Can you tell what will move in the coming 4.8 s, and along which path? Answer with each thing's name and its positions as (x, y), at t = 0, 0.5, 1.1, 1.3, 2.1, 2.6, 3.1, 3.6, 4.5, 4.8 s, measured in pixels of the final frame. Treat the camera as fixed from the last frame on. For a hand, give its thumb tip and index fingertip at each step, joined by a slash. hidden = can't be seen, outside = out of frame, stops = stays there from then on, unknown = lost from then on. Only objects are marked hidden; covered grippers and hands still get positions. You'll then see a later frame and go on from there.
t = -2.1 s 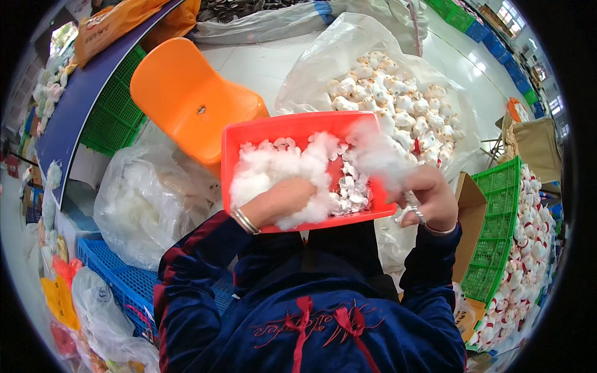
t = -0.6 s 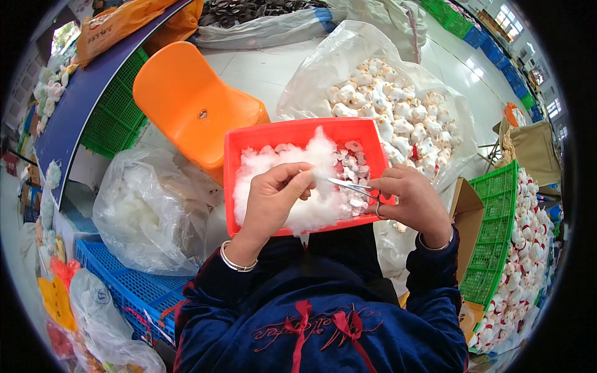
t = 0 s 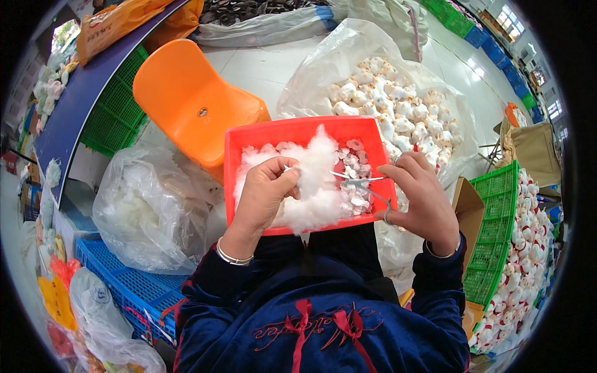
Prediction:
metal forceps: (360, 184) (348, 192) (354, 193) (346, 192) (344, 192) (346, 187) (343, 189) (348, 192) (342, 195) (324, 206)
small white fabric toy part: (297, 171) (310, 183) (312, 180) (316, 188) (310, 185) (303, 184) (306, 184) (312, 181) (311, 185) (303, 173)
left hand: (296, 170)/(300, 167) (310, 181)/(313, 176) (305, 180)/(311, 174) (312, 190)/(318, 186) (308, 184)/(313, 180) (309, 188)/(310, 178) (301, 181)/(309, 176) (306, 178)/(311, 173) (307, 183)/(312, 177) (300, 173)/(302, 162)
right hand: (383, 209)/(381, 175) (371, 214)/(367, 194) (373, 212)/(368, 194) (368, 212)/(365, 194) (373, 215)/(363, 187) (375, 212)/(372, 189) (373, 211)/(368, 179) (372, 216)/(365, 195) (365, 218)/(365, 202) (324, 238)/(332, 234)

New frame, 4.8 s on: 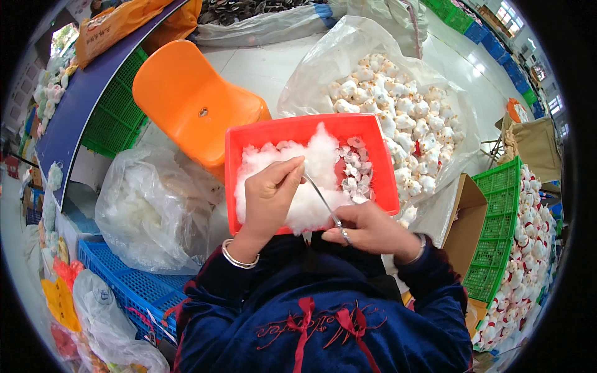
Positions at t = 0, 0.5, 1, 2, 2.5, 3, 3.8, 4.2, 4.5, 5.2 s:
metal forceps: (326, 204) (361, 176) (354, 192) (343, 190) (337, 196) (318, 188) (327, 181) (320, 183) (325, 184) (323, 177)
small white fabric toy part: (303, 172) (307, 177) (311, 182) (303, 182) (310, 180) (304, 155) (298, 162) (302, 157) (299, 161) (291, 160)
left hand: (300, 172)/(302, 161) (298, 175)/(304, 170) (306, 182)/(310, 176) (303, 183)/(308, 178) (304, 180)/(308, 172) (299, 166)/(298, 155) (295, 169)/(299, 158) (302, 166)/(306, 157) (298, 168)/(304, 167) (290, 170)/(290, 155)
right hand: (325, 236)/(334, 232) (361, 211)/(363, 194) (380, 213)/(375, 194) (369, 214)/(365, 177) (357, 229)/(364, 213) (312, 220)/(318, 207) (343, 211)/(348, 182) (323, 221)/(332, 210) (334, 211)/(340, 190) (339, 216)/(344, 180)

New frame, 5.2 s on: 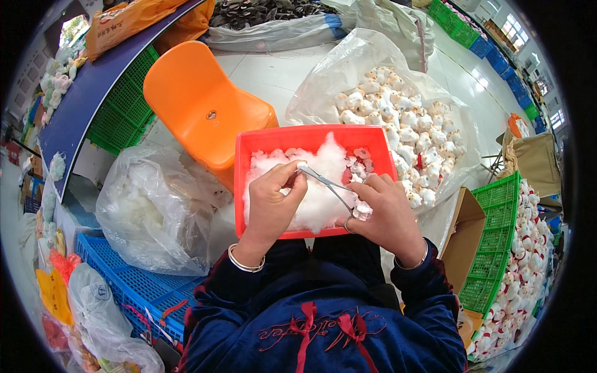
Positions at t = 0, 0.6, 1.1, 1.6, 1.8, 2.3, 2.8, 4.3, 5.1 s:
metal forceps: (331, 186) (331, 189) (341, 185) (329, 192) (334, 192) (345, 198) (339, 187) (344, 190) (395, 165)
small white fabric toy part: (302, 167) (302, 166) (302, 168) (305, 171) (309, 174) (302, 178) (308, 179) (315, 180) (333, 186)
left hand: (301, 177)/(302, 162) (301, 175)/(302, 166) (301, 174)/(306, 165) (306, 179)/(311, 168) (310, 183)/(316, 173) (296, 175)/(304, 173) (296, 174)/(302, 175) (305, 176)/(315, 171) (331, 189)/(336, 179)
right hand: (345, 224)/(352, 189) (345, 224)/(353, 207) (350, 221)/(356, 181) (340, 226)/(344, 207) (349, 219)/(351, 201) (366, 222)/(365, 193) (360, 216)/(361, 182) (371, 216)/(369, 192) (392, 205)/(398, 184)

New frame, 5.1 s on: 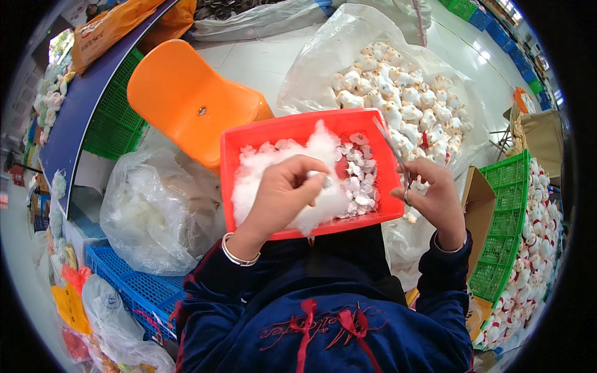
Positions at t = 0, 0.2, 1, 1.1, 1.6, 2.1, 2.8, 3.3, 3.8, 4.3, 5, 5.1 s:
metal forceps: (394, 152) (398, 154) (358, 159) (352, 161) (347, 192) (345, 183) (350, 186) (359, 189) (357, 176) (361, 154) (339, 184) (340, 189)
mass of white stuffing: (289, 157) (290, 170) (263, 176) (267, 176) (259, 175) stops
small gray-white fabric toy shell: hidden hidden hidden hidden hidden hidden hidden (326, 212) (312, 186) (334, 184) (310, 173) (310, 173)
left hand: (322, 183)/(327, 172) (341, 204)/(344, 174) (252, 181)/(243, 172) (256, 174)/(246, 162) (269, 193)/(270, 187) (272, 193)/(265, 189) (281, 205)/(272, 203) (314, 208)/(333, 186) (308, 187)/(316, 178) (328, 192)/(331, 180) (301, 169)/(310, 172) (299, 166)/(308, 169)
right hand: (392, 197)/(397, 173) (391, 189)/(396, 168) (379, 188)/(379, 168) (380, 186)/(375, 165) (373, 200)/(368, 188) (374, 193)/(372, 181) (378, 194)/(378, 186) (383, 207)/(373, 189) (367, 203)/(364, 188) (338, 187)/(341, 180) (355, 212)/(355, 186) (361, 216)/(359, 192)

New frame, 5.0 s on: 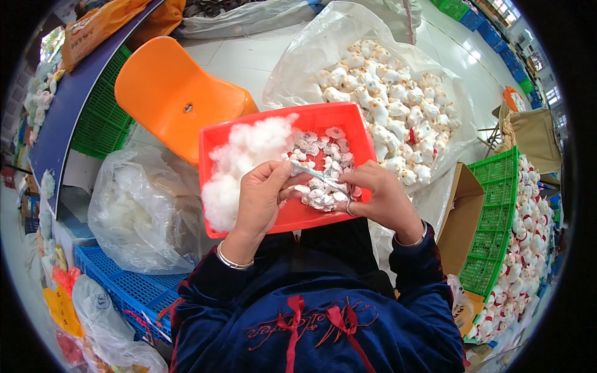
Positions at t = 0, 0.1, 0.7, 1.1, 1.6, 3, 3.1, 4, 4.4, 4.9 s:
metal forceps: (325, 179) (325, 184) (321, 185) (322, 185) (322, 197) (322, 210) (324, 211) (357, 210) (352, 208) (361, 206)
small gray-white fabric toy shell: (295, 168) (295, 167) (293, 168) (293, 170) (293, 180) (289, 202) (292, 203) (313, 202) (323, 202) (324, 204)
left hand: (286, 164)/(295, 167) (284, 161)/(293, 164) (278, 162)/(289, 163) (282, 165)/(292, 166) (285, 173)/(291, 176) (277, 194)/(281, 196) (279, 197)/(283, 198) (267, 187)/(267, 185) (314, 205)/(327, 198) (267, 185)/(278, 176)
right hand: (341, 207)/(340, 180) (347, 211)/(344, 187) (343, 213)/(341, 195) (342, 214)/(339, 195) (333, 233)/(333, 202) (338, 243)/(329, 208) (340, 244)/(330, 209) (363, 235)/(367, 218) (367, 235)/(367, 215) (377, 238)/(380, 222)

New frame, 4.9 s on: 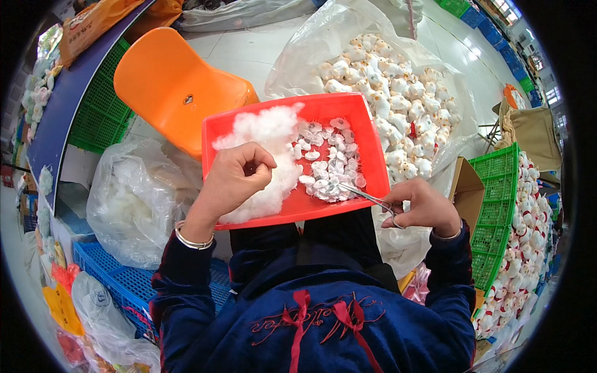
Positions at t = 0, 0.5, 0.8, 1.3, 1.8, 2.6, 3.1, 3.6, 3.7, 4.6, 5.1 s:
metal forceps: (366, 196) (361, 204) (353, 206) (353, 202) (346, 210) (358, 210) (374, 196) (364, 190) (366, 199) (342, 194) (341, 193)
small gray-white fabric toy shell: (330, 194) (332, 196) (318, 197) (324, 194) (312, 197) (310, 197) (296, 174) (319, 173) (316, 169) stops
left hand: (271, 175)/(282, 166) (322, 197)/(330, 192) (313, 200)/(323, 195) (316, 197)/(317, 191) (308, 201)/(311, 194) (304, 201)/(308, 196) (300, 178)/(301, 179) (319, 172)/(318, 180) (316, 170)/(316, 174) (304, 165)/(312, 167) (303, 165)/(310, 167)
right hand: (383, 228)/(386, 213) (381, 231)/(382, 216) (378, 233)/(381, 217) (377, 229)/(383, 216) (371, 238)/(379, 225) (384, 238)/(388, 222) (395, 227)/(399, 213) (390, 213)/(394, 194) (386, 221)/(390, 198) (359, 228)/(372, 216) (355, 228)/(369, 218)

